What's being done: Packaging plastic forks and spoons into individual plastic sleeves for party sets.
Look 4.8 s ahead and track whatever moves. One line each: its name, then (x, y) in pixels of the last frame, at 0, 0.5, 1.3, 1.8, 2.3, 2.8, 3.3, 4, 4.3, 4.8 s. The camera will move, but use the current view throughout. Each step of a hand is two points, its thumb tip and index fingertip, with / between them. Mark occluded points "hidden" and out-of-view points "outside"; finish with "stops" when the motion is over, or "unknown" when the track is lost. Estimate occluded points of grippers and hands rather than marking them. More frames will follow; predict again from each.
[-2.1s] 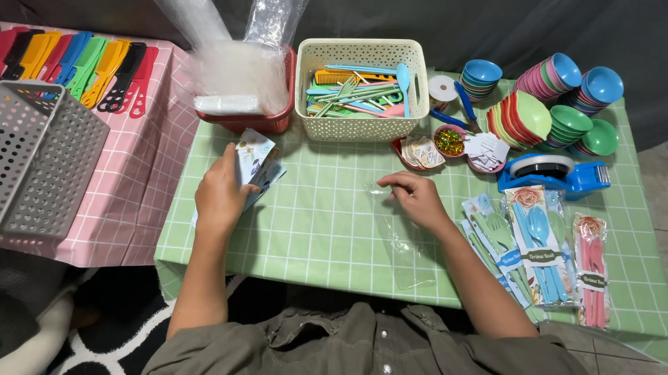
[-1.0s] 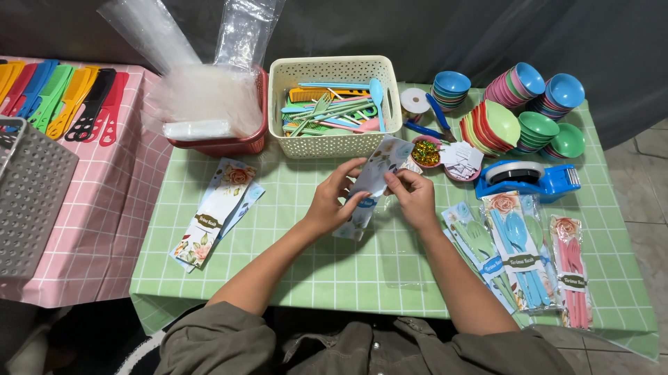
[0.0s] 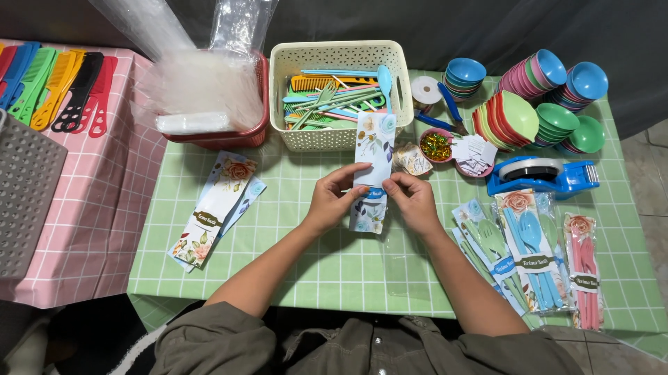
blue floral backing card: (373, 173) (379, 167) (382, 179) (389, 167) (373, 188) (448, 148) (476, 160) (468, 160) (452, 156) (464, 161)
clear plastic sleeve: (405, 245) (402, 241) (400, 245) (400, 242) (373, 229) (355, 237) (360, 253) (354, 254) stops
left hand: (367, 186)/(368, 162) (366, 186)/(351, 145) (371, 192)/(358, 164) (367, 183)/(363, 189) (345, 167)/(322, 145) (353, 176)/(327, 138) (375, 196)/(361, 156) (377, 200)/(364, 157) (374, 196)/(362, 156) (377, 203)/(367, 159)
right hand: (381, 179)/(381, 189) (387, 175)/(388, 186) (375, 184)/(384, 196) (387, 182)/(387, 191) (369, 201)/(365, 202) (433, 161)/(431, 176) (441, 162)/(436, 165) (435, 161)/(432, 160) (423, 166)/(421, 165) (431, 164)/(429, 161)

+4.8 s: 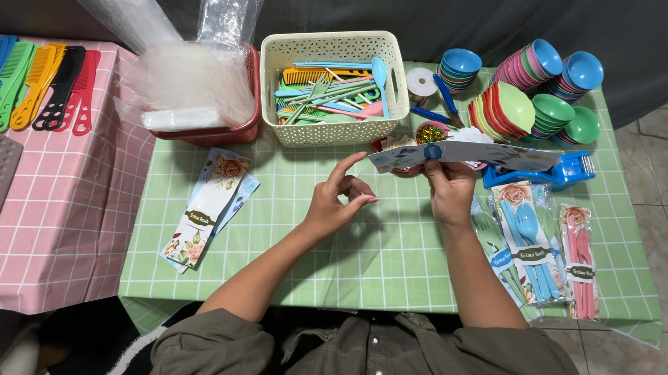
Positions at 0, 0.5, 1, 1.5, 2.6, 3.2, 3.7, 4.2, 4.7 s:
blue floral backing card: (461, 154) (445, 144) (430, 147) (406, 150) (384, 168) (383, 169) (374, 182) (379, 188) (375, 199)
clear plastic sleeve: (351, 252) (351, 248) (352, 247) (352, 252) (354, 258) (354, 266) (348, 257) (362, 265) (350, 264)
left hand: (374, 198)/(363, 154) (368, 190)/(362, 154) (363, 185)/(362, 156) (362, 185)/(361, 156) (370, 189)/(371, 184) (370, 194)/(356, 153) (367, 188)/(352, 150) (355, 189)/(363, 184) (364, 187)/(360, 183)
right hand: (428, 158)/(426, 155) (420, 161)/(416, 162) (415, 164)/(413, 164) (394, 170)/(394, 176) (389, 171)/(387, 175) (398, 165)/(398, 175) (386, 181)/(389, 185) (386, 178)/(388, 171) (382, 182)/(384, 177)

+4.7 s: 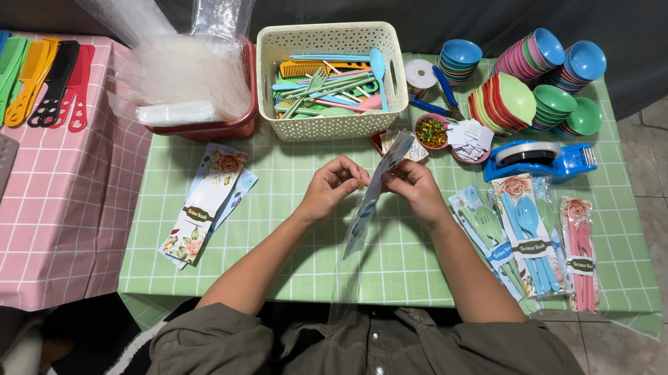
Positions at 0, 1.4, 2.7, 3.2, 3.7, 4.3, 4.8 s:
blue floral backing card: (374, 193) (361, 193) (344, 181) (344, 181) (339, 177) stops
clear plastic sleeve: (350, 258) (347, 234) (339, 224) (339, 225) (339, 219) stops
blue plastic chopstick: (331, 56) (331, 56) (325, 54) (334, 59) outside (413, 214) (413, 211)
blue plastic chopstick: (333, 58) (333, 58) (325, 58) (334, 62) outside (408, 215) (404, 213)
left hand: (363, 181)/(359, 177) (363, 180)/(355, 135) (345, 171)/(352, 158) (343, 168)/(352, 157) (334, 163)/(343, 154) stops
right hand: (381, 175)/(383, 171) (388, 160)/(388, 166) (365, 54)/(358, 62) (352, 57)/(353, 57) (367, 22)/(365, 10) (414, 227)/(414, 213) (375, 62)/(362, 65)

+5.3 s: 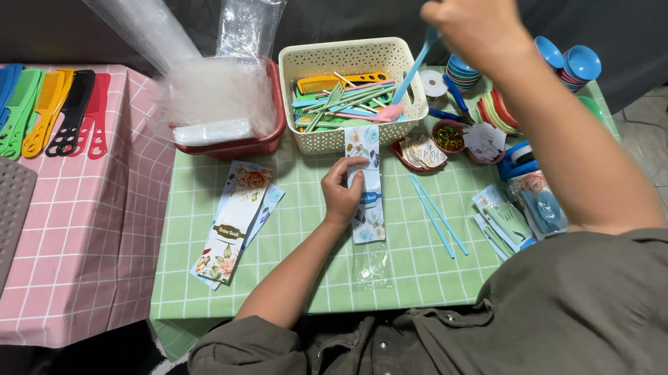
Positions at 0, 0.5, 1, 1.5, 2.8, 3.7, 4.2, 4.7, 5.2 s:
blue floral backing card: (365, 185) (368, 188) (369, 189) (371, 189) (373, 191) (372, 192) (378, 194) (381, 187) (383, 191)
clear plastic sleeve: (369, 225) (371, 229) (370, 231) (370, 231) (369, 234) (369, 234) (376, 235) (388, 227) (383, 232)
blue plastic spoon: (415, 65) (460, 223) (450, 212) (450, 212) (450, 212) (450, 212) (450, 212) (454, 217) (480, 123)
blue plastic fork: hidden hidden hidden hidden hidden outside (492, 234) (549, 233) (549, 233)
left hand: (358, 173)/(366, 162) (360, 176)/(369, 166) (363, 177)/(373, 168) (366, 177)/(376, 168) (367, 178)/(379, 170) (370, 177)/(378, 169) (375, 182)/(383, 169) (381, 187)/(374, 157) (387, 188)/(374, 149)
right hand: (467, 16)/(446, 20) (455, 185)/(449, 198) (382, 108)/(364, 116) (357, 104)/(350, 105) (338, 101)/(336, 98) (353, 19)/(348, 17) (476, 205)/(457, 210) (451, 206)/(436, 177) (524, 97)/(517, 92)

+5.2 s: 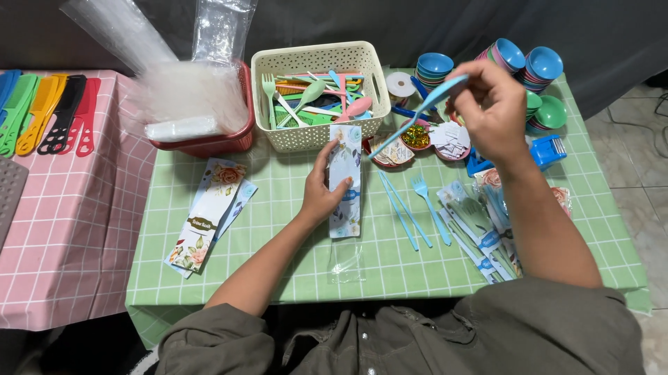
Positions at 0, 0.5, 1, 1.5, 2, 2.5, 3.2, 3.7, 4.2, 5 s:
blue floral backing card: (345, 181) (344, 182) (345, 185) (345, 179) (348, 149) (349, 151) (344, 144) (346, 147) (348, 148) (353, 152)
clear plastic sleeve: (345, 221) (343, 222) (344, 224) (351, 217) (344, 192) (344, 190) (343, 181) (344, 183) (346, 186) (347, 189)
blue plastic spoon: (420, 112) (369, 97) (377, 99) (354, 129) (365, 113) (355, 129) (349, 136) (351, 140) (353, 138) (360, 144)
blue plastic fork: (431, 209) (431, 209) (431, 209) (431, 209) (431, 209) (431, 209) (431, 209) (431, 209) (411, 183) (343, 70)
left hand: (349, 179)/(336, 142) (350, 181)/(337, 144) (351, 182)/(341, 144) (348, 179)/(330, 137) (351, 184)/(342, 151) (356, 184)/(347, 152) (357, 179)/(347, 150) (359, 182)/(348, 151) (360, 184)/(349, 153) (354, 184)/(351, 158)
right hand: (456, 87)/(448, 83) (396, 70)/(388, 62) (398, 68)/(388, 63) (364, 98)/(352, 92) (379, 82)/(368, 74) (363, 92)/(356, 90) (372, 101)/(363, 91) (417, 176)/(420, 164) (420, 170)/(425, 171) (385, 48)/(383, 48)

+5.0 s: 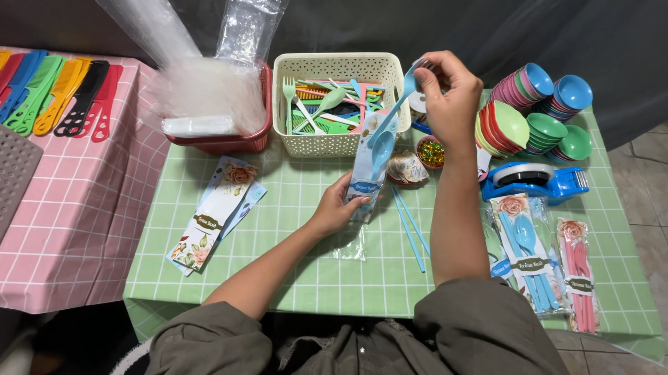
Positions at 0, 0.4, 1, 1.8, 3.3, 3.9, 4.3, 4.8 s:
clear plastic sleeve: (360, 203) (356, 198) (358, 203) (356, 194) (359, 187) stops
blue plastic fork: (397, 104) (367, 136) (373, 143) (358, 151) (350, 160) (343, 167) (348, 165) (359, 160)
blue plastic chopstick: (413, 225) (413, 225) (413, 225) (413, 225) (418, 227) (426, 222) (476, 122) (424, 76)
right hand: (419, 67)/(416, 67) (372, 103)/(365, 104) (374, 113)/(370, 111) (365, 133)/(359, 125) (426, 237)/(432, 233) (440, 236)/(449, 235) (503, 158)/(472, 151) (440, 59)/(425, 65)

